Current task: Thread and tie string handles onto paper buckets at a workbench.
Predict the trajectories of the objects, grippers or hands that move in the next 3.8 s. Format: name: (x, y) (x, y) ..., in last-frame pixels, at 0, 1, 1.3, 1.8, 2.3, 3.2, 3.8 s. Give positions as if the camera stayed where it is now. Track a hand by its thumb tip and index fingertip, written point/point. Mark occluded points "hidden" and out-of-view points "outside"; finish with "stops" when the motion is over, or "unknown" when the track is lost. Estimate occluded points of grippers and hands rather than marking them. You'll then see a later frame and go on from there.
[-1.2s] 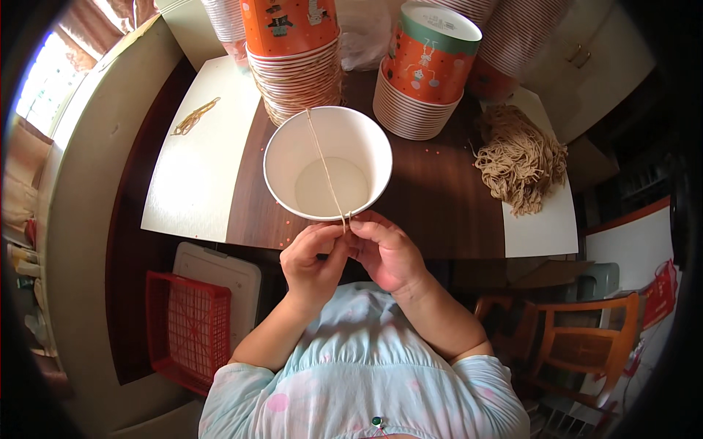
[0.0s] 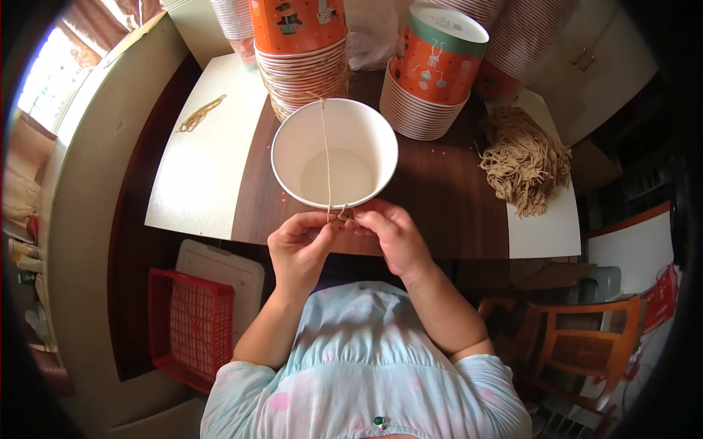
paper bucket with white interior: (334, 155) (335, 147) (336, 151) (333, 153) (332, 154) (333, 156) (337, 184)
tan string handle: (330, 184) (337, 177) (337, 180) (329, 183) (331, 189) (313, 166) (312, 172)
left hand: (330, 223)/(333, 216) (340, 220)/(341, 204) (343, 208)/(346, 209) (333, 211)/(336, 215) (321, 220)/(333, 172) (338, 210)/(334, 211) (334, 239)/(328, 241)
right hand: (360, 212)/(349, 213) (363, 223)/(360, 214) (369, 219)/(366, 210) (369, 213)/(366, 203) (367, 224)/(360, 211) (353, 214)/(355, 206) (368, 198)/(379, 141)

